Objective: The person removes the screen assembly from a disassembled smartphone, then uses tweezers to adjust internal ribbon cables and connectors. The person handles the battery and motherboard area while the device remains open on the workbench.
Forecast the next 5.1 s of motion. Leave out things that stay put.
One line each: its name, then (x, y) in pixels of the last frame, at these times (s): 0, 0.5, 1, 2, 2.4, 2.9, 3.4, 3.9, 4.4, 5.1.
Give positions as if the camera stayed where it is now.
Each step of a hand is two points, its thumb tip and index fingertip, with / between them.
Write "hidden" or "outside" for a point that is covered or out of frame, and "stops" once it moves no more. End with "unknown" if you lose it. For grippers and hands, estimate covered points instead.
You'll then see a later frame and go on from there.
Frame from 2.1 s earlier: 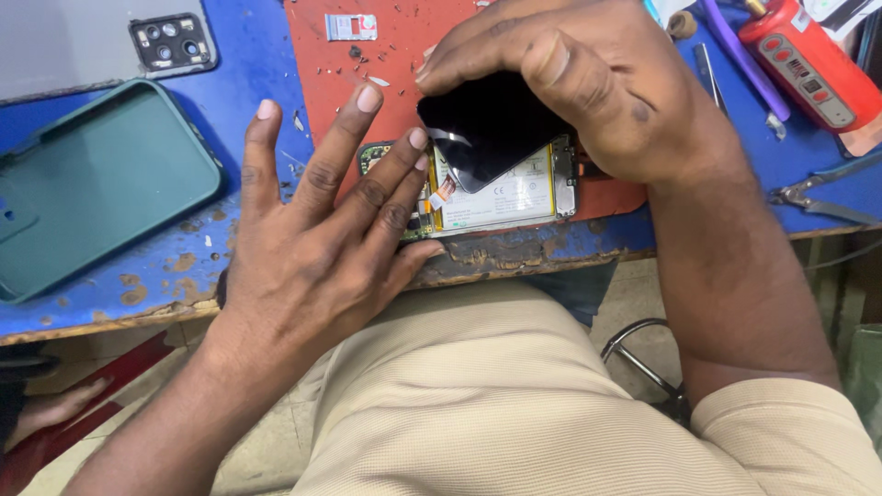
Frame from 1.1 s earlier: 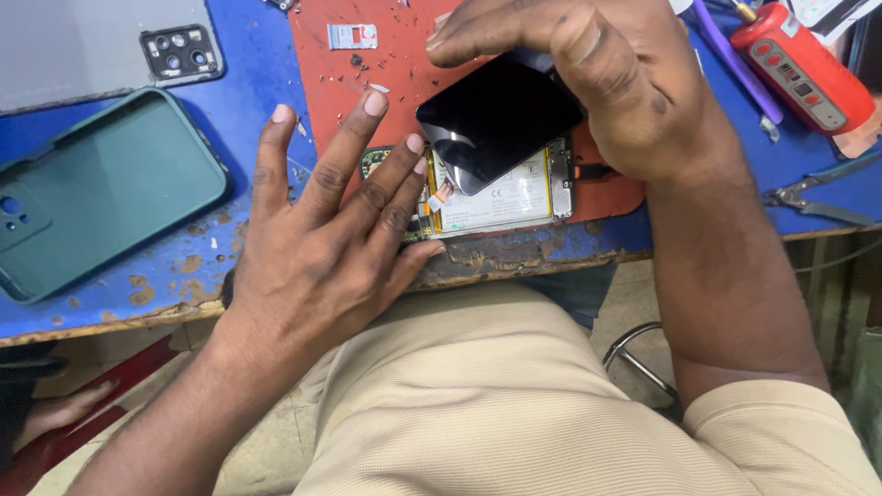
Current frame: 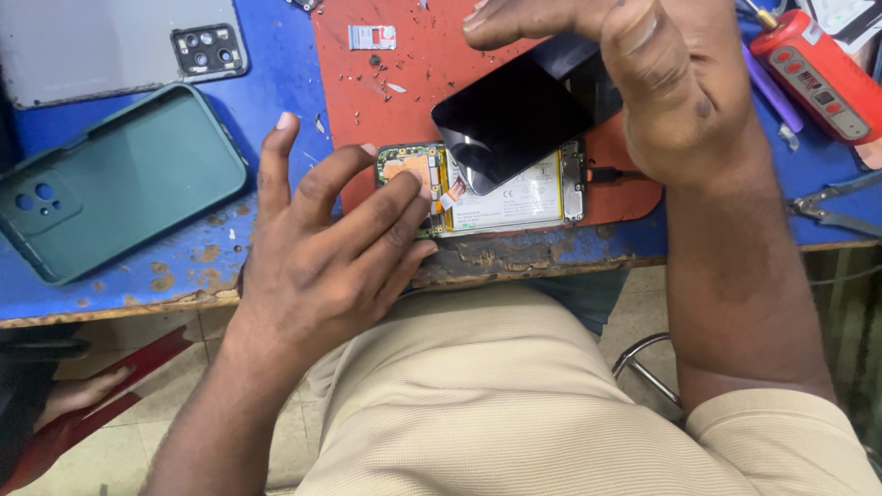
black phone screen assembly: (535, 107) (535, 107) (535, 107) (535, 107) (535, 107) (578, 170) (616, 175) (608, 168) stops
left hand: (426, 246)/(419, 200) (426, 247)/(421, 205) (421, 245)/(419, 202) (421, 245)/(420, 200) (421, 247)/(422, 199) (428, 245)/(427, 200) (430, 243)/(428, 195) (404, 243)/(420, 217) (393, 252)/(410, 216) (406, 258)/(419, 221)
right hand: (675, 47)/(511, 47) (670, 38)/(511, 45) outside/(546, 5) (711, 22)/(573, 37) (537, 157)/(500, 66) (558, 218)/(528, 109) (585, 235)/(571, 124) (723, 202)/(703, 121) (822, 141)/(664, 103) (594, 156)/(561, 127)

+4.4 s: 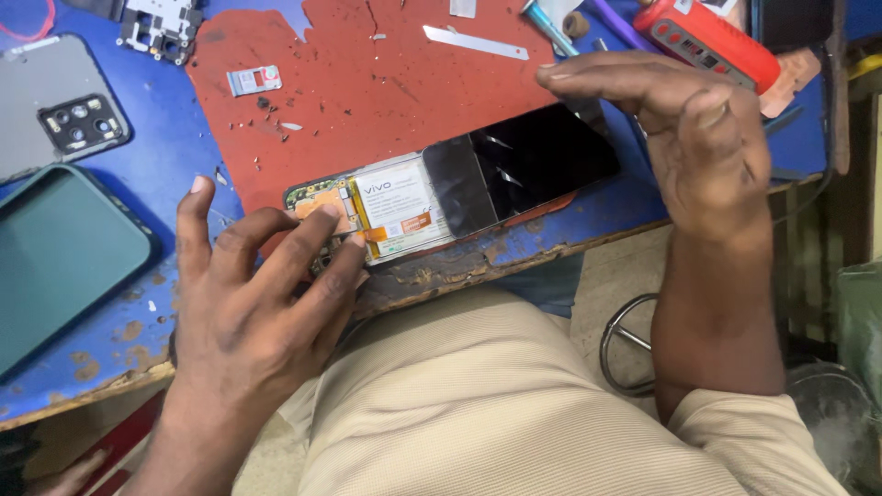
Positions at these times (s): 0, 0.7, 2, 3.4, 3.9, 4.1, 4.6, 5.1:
left hand: (350, 282)/(358, 243) (364, 285)/(367, 246) (372, 273)/(366, 236) (352, 281)/(348, 239) (375, 282)/(345, 224) (374, 289)/(346, 217) (371, 297)/(336, 226) (360, 293)/(326, 226)
right hand: (714, 107)/(575, 89) (521, 152)/(482, 131) (416, 257)/(383, 201) (367, 279)/(357, 204) (494, 265)/(490, 246) (535, 259)/(536, 249) (542, 277)/(541, 267) (662, 190)/(530, 166)

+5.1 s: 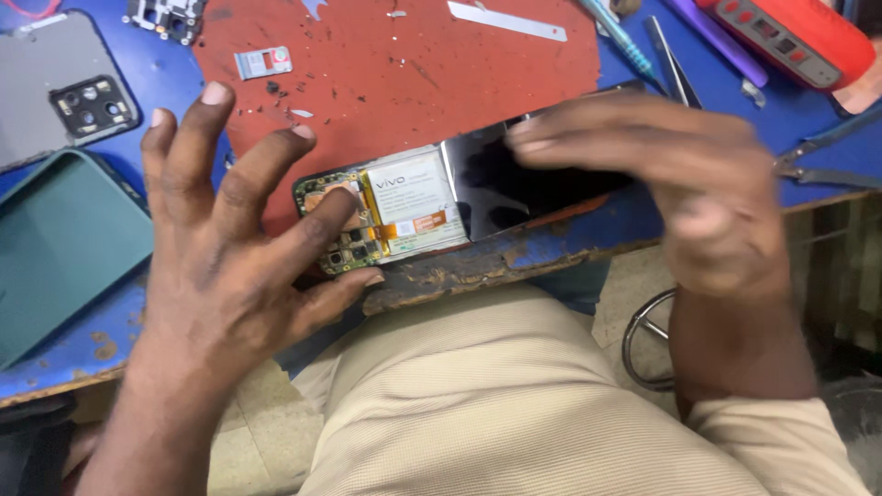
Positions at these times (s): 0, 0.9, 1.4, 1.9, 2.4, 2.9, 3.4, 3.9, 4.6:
left hand: (375, 278)/(342, 209) (381, 272)/(342, 202) (399, 272)/(364, 200) (400, 276)/(375, 219) (399, 276)/(377, 221) (402, 283)/(384, 210) (391, 271)/(375, 214) (398, 262)/(398, 239) (379, 266)/(376, 241)
right hand: (701, 209)/(557, 160) (569, 222)/(441, 220) (583, 170)/(464, 163) (650, 184)/(502, 153) (665, 132)/(521, 97) (682, 120)/(547, 85) (728, 31)/(570, 47) (698, 30)/(585, 60) (816, 134)/(707, 120)

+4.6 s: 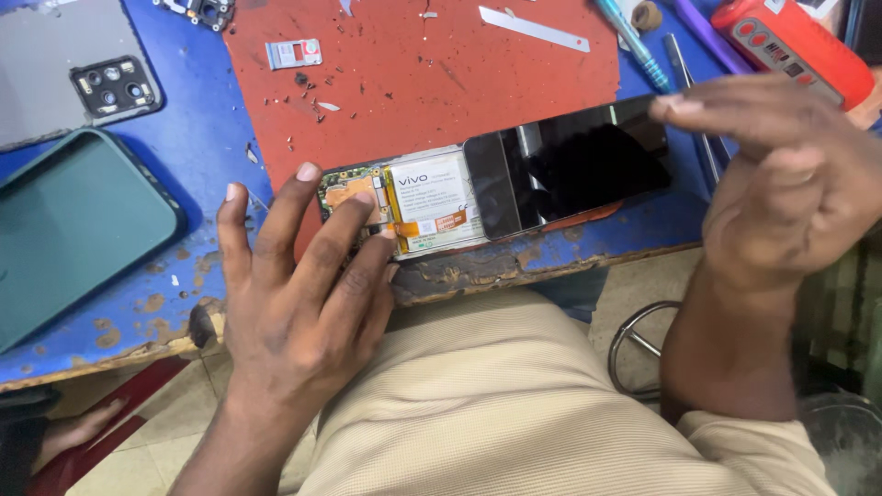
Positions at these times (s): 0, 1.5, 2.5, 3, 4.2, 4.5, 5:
left hand: (383, 266)/(382, 241) (382, 262)/(383, 238) (392, 266)/(393, 237) (387, 279)/(397, 247) (361, 269)/(364, 244) (358, 258)/(359, 237) (398, 211)/(391, 189)
right hand: (818, 153)/(711, 136) (684, 222)/(655, 197) (657, 205)/(640, 193) (680, 206)/(661, 185) (667, 211)/(651, 202) (670, 211)/(654, 201) (671, 211)/(650, 194)

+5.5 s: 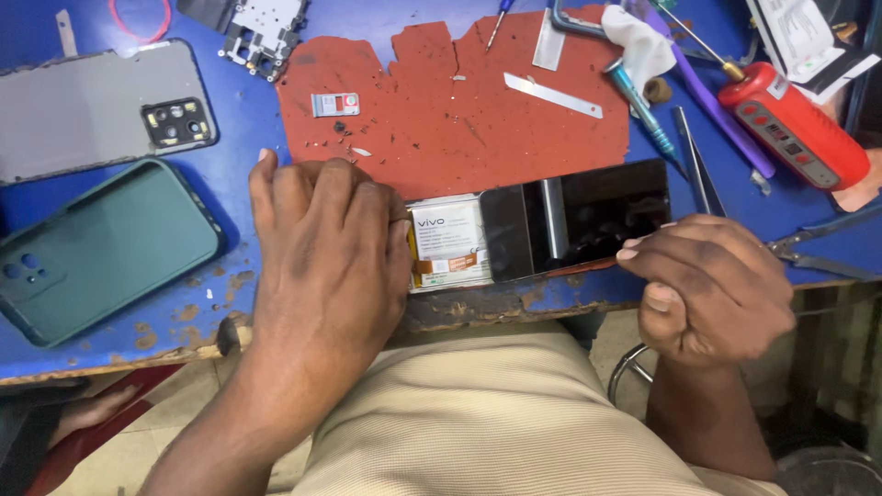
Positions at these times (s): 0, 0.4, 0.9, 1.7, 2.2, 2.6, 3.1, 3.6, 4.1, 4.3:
left hand: (397, 231)/(387, 207) (397, 236)/(388, 205) (375, 258)/(369, 228) (438, 306)/(417, 231) (435, 301)/(417, 229) (438, 301)/(420, 228) (448, 297)/(423, 227) (441, 299)/(416, 228) (440, 294)/(417, 228) (436, 291)/(409, 237)
right hand: (647, 268)/(635, 246) (645, 266)/(631, 247) (662, 257)/(647, 243) (659, 256)/(646, 240) (654, 254)/(644, 239) (661, 250)/(650, 233) (612, 260)/(608, 239) (610, 261)/(607, 243) (516, 277)/(525, 224) (474, 305)/(471, 221)

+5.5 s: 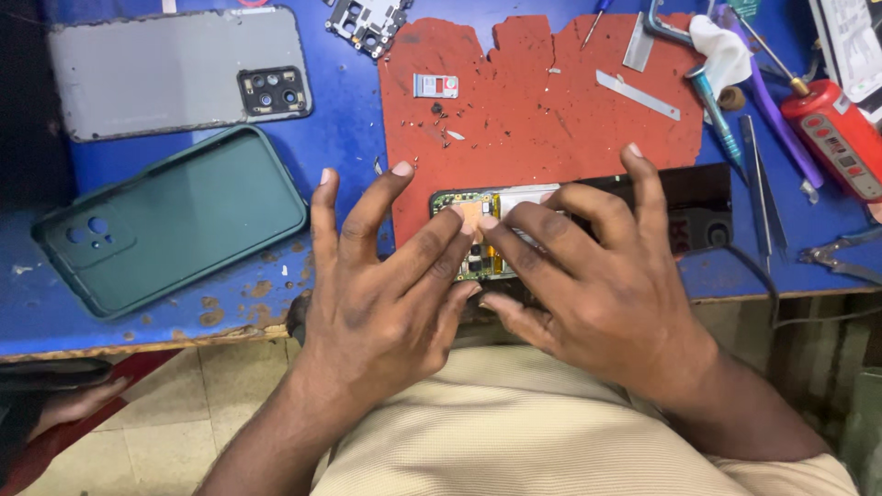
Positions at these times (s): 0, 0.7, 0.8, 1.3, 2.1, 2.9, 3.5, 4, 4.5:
left hand: (463, 287)/(464, 230) (467, 295)/(468, 241) (467, 292)/(466, 238) (458, 293)/(459, 238) (459, 286)/(458, 227) (459, 289)/(461, 231) (437, 292)/(435, 243) (435, 290)/(434, 238) (452, 282)/(454, 226)
right hand: (490, 304)/(497, 228) (499, 305)/(507, 245) (497, 303)/(504, 242) (484, 302)/(499, 239) (482, 304)/(490, 224) (486, 293)/(502, 268) (461, 296)/(467, 267) (460, 292)/(467, 264) (501, 275)/(499, 250)

